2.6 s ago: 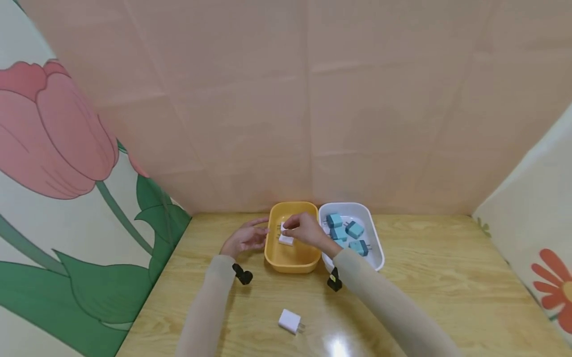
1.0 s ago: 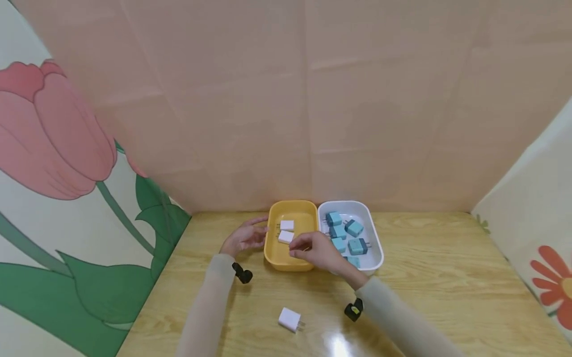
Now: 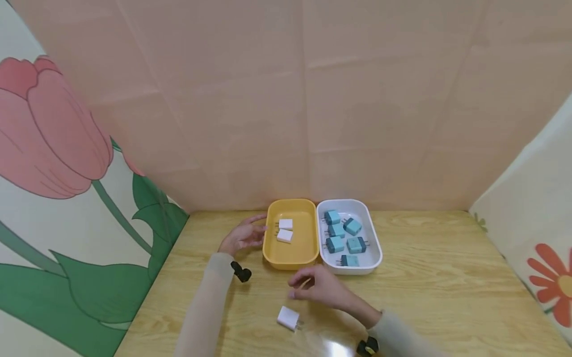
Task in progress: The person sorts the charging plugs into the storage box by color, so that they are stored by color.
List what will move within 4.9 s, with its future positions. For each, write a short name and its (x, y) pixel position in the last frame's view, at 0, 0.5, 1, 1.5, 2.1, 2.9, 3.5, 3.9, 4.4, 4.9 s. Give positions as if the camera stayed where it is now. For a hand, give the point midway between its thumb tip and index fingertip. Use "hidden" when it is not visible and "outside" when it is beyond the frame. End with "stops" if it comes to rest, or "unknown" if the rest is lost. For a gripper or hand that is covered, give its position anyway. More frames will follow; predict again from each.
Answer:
right hand: (299, 292) (301, 311) (302, 323) (301, 324) (301, 324) (299, 326) (305, 322) stops

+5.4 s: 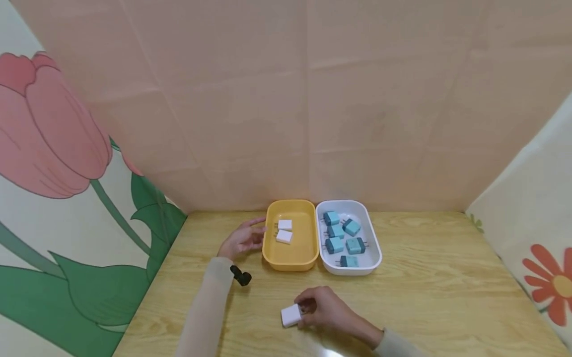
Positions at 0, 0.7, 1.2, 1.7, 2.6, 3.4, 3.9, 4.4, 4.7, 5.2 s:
white charging plug: (291, 315) (293, 316) (290, 301) (293, 282) (299, 254) (298, 239) (293, 240) (290, 236) (287, 236) (284, 238)
right hand: (307, 317) (308, 316) (306, 302) (310, 284) (316, 257) (315, 241) (309, 242) (306, 238) (304, 238) (299, 239)

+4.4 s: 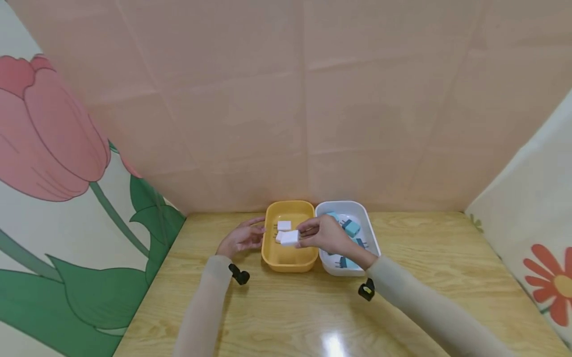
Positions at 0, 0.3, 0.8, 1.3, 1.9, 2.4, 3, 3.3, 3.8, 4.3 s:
white charging plug: (290, 237) (287, 237) (284, 239) (282, 239) (278, 243) (278, 248) (279, 249) (285, 250) stops
right hand: (306, 239) (303, 239) (298, 240) (296, 240) (292, 244) (291, 248) (290, 248) (292, 244) (299, 233) unknown

